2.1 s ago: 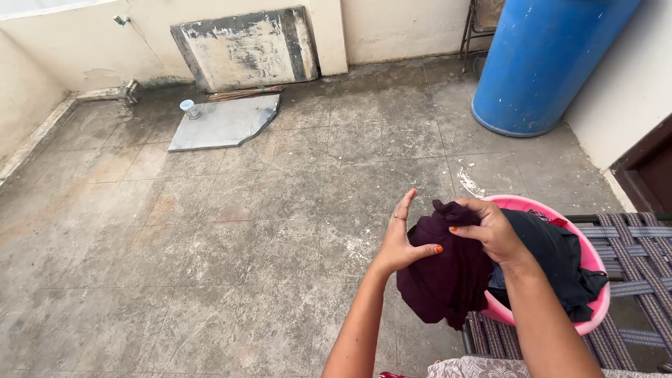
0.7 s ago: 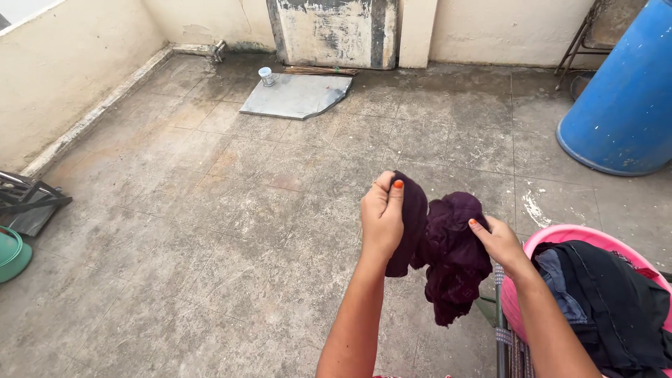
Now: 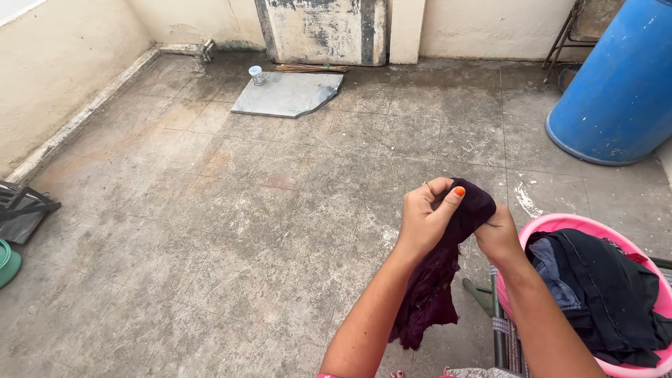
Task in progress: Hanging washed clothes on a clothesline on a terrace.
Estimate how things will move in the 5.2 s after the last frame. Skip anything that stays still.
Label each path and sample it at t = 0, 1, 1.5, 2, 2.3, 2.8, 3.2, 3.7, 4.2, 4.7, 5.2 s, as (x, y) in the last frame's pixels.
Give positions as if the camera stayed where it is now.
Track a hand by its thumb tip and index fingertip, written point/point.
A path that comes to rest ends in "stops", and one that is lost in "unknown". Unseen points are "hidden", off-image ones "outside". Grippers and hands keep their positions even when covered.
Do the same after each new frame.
dark purple top: (436, 268) (415, 267) (429, 267) (432, 257) (423, 249) (421, 257) (435, 251) (416, 258) (433, 233) (436, 218) (422, 231)
left hand: (460, 190)/(462, 193) (443, 230)/(449, 214) (409, 243)/(407, 205) (384, 220)/(389, 211) (394, 195)/(384, 182) (407, 214)/(405, 207) (435, 209)/(435, 201) (403, 200)/(407, 206) (371, 184)/(381, 172) (359, 184)/(354, 175) (328, 187)/(317, 188)
right hand: (461, 215)/(455, 204) (458, 245)/(449, 194) (452, 235)/(445, 223) (492, 227)/(479, 204) (519, 207)/(514, 199) (486, 211)/(478, 214) (472, 202)/(463, 203) (441, 229)/(431, 216) (544, 177)/(534, 169) (530, 206)/(532, 191) (569, 189)/(572, 185)

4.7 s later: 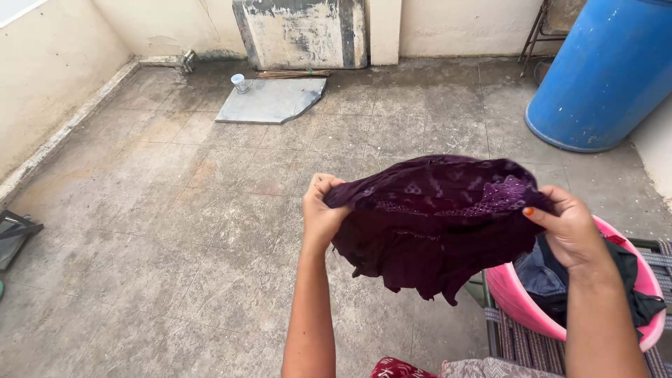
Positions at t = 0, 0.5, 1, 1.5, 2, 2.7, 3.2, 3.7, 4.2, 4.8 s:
dark purple top: (433, 229) (419, 245) (414, 257) (439, 258) (424, 269) (416, 246) (404, 247) (418, 257) (407, 265) (413, 271)
left hand: (352, 200)/(347, 190) (321, 206)/(309, 207) (328, 205)/(328, 196) (433, 213)/(441, 210) (325, 206)/(324, 210) (311, 194)/(318, 193) (344, 214)/(341, 206) (341, 194)/(340, 196) (334, 212)/(333, 214) (341, 249)/(345, 230)
right hand: (526, 211)/(526, 195) (564, 193)/(567, 189) (554, 181)/(547, 180) (516, 199)/(508, 188) (529, 216)/(527, 211) (548, 180)/(555, 179) (495, 219)/(494, 206) (506, 195)/(509, 196) (514, 202)/(521, 204) (472, 245)/(472, 220)

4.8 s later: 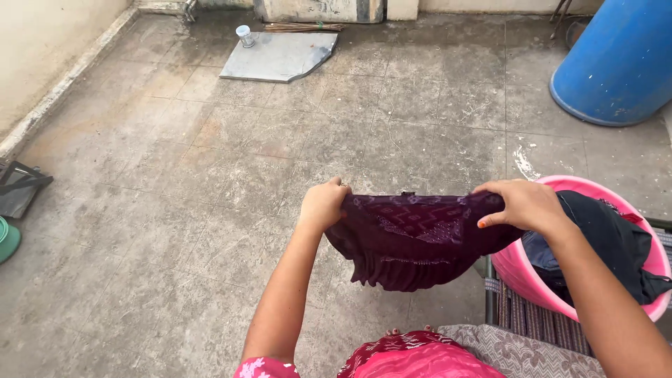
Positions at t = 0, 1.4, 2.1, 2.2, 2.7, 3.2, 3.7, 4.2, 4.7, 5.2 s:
dark purple top: (415, 239) (376, 198) (278, 162) (270, 153) (233, 89) outside outside outside outside outside
left hand: (344, 215)/(348, 196) (300, 171)/(275, 137) (181, 132)/(197, 138) (177, 126)/(193, 128) (145, 58)/(148, 59) outside outside outside outside outside
right hand: (478, 216)/(480, 191) (418, 155)/(417, 138) (315, 91)/(317, 70) (309, 84)/(312, 70) (283, 27)/(285, 16) outside outside outside outside outside

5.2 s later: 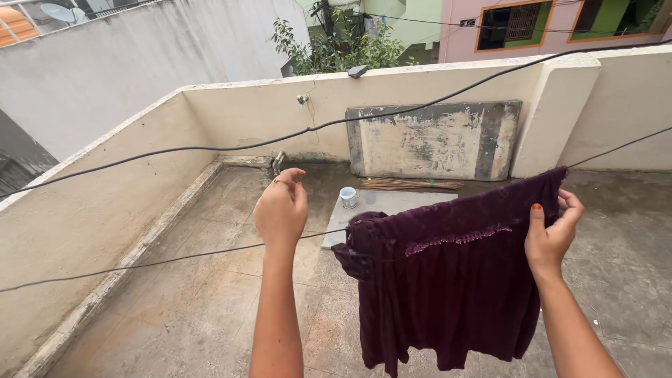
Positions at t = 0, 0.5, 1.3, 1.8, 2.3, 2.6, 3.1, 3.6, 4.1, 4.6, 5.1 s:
dark purple top: (446, 273) (474, 290) (344, 318) (258, 340) (228, 324) (196, 345) (200, 356) (205, 337) (187, 354) (292, 333) hidden
left hand: (299, 185)/(299, 174) (395, 277)/(383, 273) (121, 252)/(113, 257) (49, 306)/(39, 311) (20, 303)/(30, 305) outside/(14, 325) (29, 360)/(32, 371) (139, 367)/outside outside outside outside
right hand: (538, 205)/(562, 194) (561, 247)/(566, 245) (448, 179)/(457, 167) (398, 248)/(438, 230) (386, 240)/(392, 247) (342, 271)/(347, 273) (355, 268)/(366, 273) (326, 321)/(337, 327) outside outside unknown

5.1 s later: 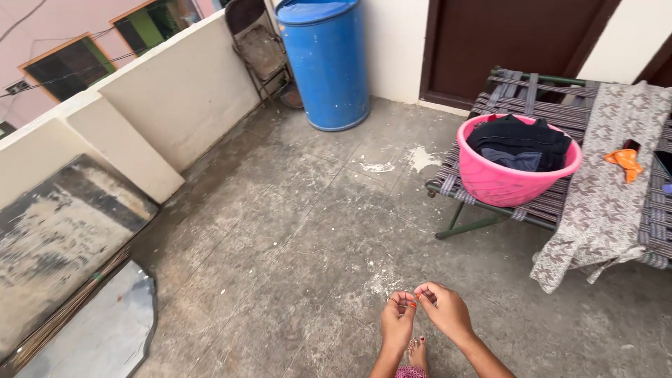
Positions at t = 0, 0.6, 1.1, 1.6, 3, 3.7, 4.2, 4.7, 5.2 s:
black trousers: (520, 136) (520, 136) (499, 141) (490, 138) (468, 97) (491, 88) (496, 141) (489, 183) (497, 153)
left hand: (413, 303)/(413, 298) (464, 185)/(460, 180) (458, 168)/(441, 173) (457, 164)/(435, 177) (438, 95)/(446, 94) (428, 151)/(417, 163) (425, 165)/(407, 165) (447, 210)/(420, 196) (428, 211)/(411, 213)
right hand: (421, 296)/(418, 289) (476, 176)/(476, 173) (471, 157)/(472, 137) (478, 171)/(474, 164) (503, 108)/(509, 88) (504, 66)/(506, 60) (454, 154)/(440, 147) (435, 177)/(425, 169) (464, 121)/(465, 107)

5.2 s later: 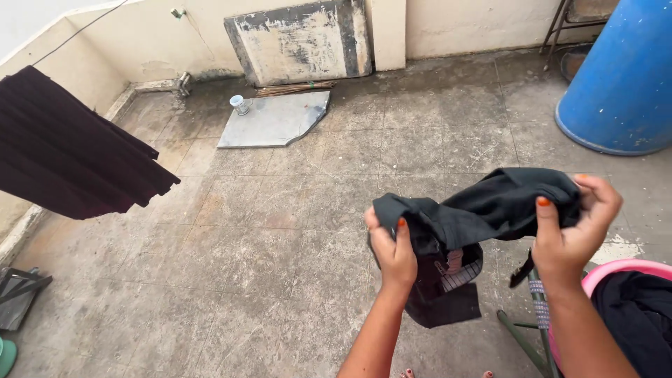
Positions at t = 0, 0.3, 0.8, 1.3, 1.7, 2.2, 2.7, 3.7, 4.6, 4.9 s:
black trousers: (462, 231) (433, 265) (423, 271) (406, 232) (405, 238) (412, 269) (393, 268) (455, 237) (422, 246) (431, 254)
left hand: (403, 218)/(390, 203) (406, 227)/(403, 220) (389, 208)/(386, 206) (304, 208)/(293, 200) (340, 209)/(342, 207) (355, 217)/(359, 213) (402, 217)/(407, 220) (398, 214)/(380, 207) (410, 217)/(387, 190) (440, 204)/(431, 186)
right hand: (539, 188)/(570, 178) (473, 225)/(469, 219) (466, 252)/(463, 246) (505, 186)/(512, 173) (470, 200)/(462, 188) (466, 231)/(452, 223) (404, 247)/(398, 222) (554, 177)/(534, 156) (450, 189)/(452, 192) (468, 189)/(453, 185)

